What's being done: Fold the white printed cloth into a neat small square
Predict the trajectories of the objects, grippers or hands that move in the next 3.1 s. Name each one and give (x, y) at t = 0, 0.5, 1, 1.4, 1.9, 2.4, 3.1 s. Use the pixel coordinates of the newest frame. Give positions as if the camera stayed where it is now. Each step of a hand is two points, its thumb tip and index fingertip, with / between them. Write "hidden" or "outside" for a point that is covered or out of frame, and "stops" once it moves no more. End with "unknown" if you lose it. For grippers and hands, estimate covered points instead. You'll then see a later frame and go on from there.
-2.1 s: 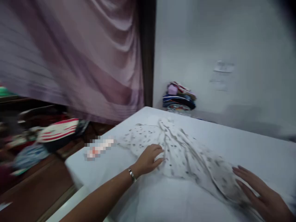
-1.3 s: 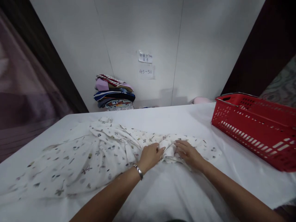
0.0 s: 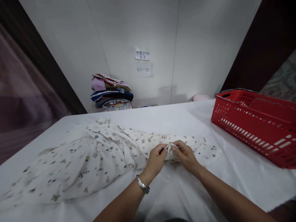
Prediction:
white printed cloth: (113, 154) (112, 157) (112, 158) (119, 157) (125, 154) (127, 156) (129, 156)
left hand: (168, 149)/(172, 146) (170, 152)/(172, 152) (170, 154)/(172, 143) (142, 141)/(144, 137) (136, 134)/(138, 128) (133, 133)/(134, 129) (133, 134)/(132, 128)
right hand: (173, 147)/(171, 148) (174, 148)/(169, 141) (179, 144)/(176, 143) (192, 126)/(192, 125) (196, 124)/(195, 123) (199, 125)/(199, 123) (198, 127)/(198, 125)

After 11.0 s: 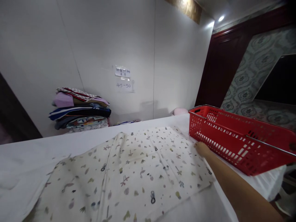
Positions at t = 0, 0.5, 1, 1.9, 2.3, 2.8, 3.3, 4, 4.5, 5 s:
white printed cloth: hidden hidden (136, 180) (122, 185) (122, 190) (127, 187) (133, 182) (137, 182) (135, 184) (116, 193)

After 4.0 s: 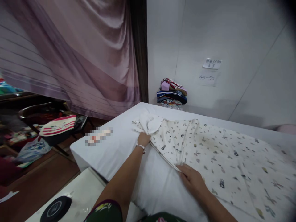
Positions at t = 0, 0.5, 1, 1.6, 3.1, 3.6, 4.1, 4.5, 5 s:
white printed cloth: (210, 155) (212, 155) (198, 148) (179, 136) (172, 133) (168, 133) stops
left hand: (149, 136)/(147, 135) (139, 140)/(139, 133) (138, 144)/(138, 135) (142, 148)/(142, 136) (131, 125)/(129, 124) (125, 132)/(122, 127) (125, 133)/(121, 127) (126, 133)/(121, 127) (123, 141)/(120, 132)
right hand: (181, 172)/(175, 168) (178, 174)/(173, 171) (176, 172)/(173, 171) (152, 120)/(151, 121) (135, 125)/(134, 122) (130, 132)/(127, 132) (130, 134)/(125, 131) (130, 135)/(125, 131) (134, 133)/(128, 134)

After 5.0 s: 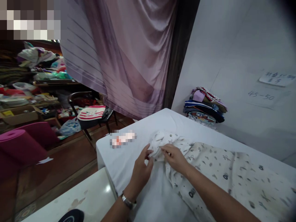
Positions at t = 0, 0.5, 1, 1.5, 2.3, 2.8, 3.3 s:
white printed cloth: (224, 176) (224, 175) (219, 178) (260, 212) outside (198, 159) (168, 144)
left hand: (151, 158)/(150, 145) outside/(186, 214) (173, 214)/(181, 205) (148, 178)/(152, 168) unknown
right hand: (165, 152)/(158, 150) (166, 137)/(165, 139) (170, 125)/(169, 125) (236, 181)/(232, 176) (247, 171)/(236, 166) (214, 74)/(212, 73) (175, 89)/(174, 91)

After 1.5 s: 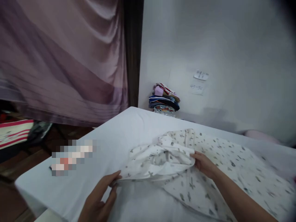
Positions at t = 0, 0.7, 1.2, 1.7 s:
white printed cloth: (203, 166) (219, 180) (163, 147) (139, 143)
right hand: (192, 153)/(190, 150) (196, 143)/(190, 142) (165, 73)/(163, 72) (137, 88)/(136, 89)

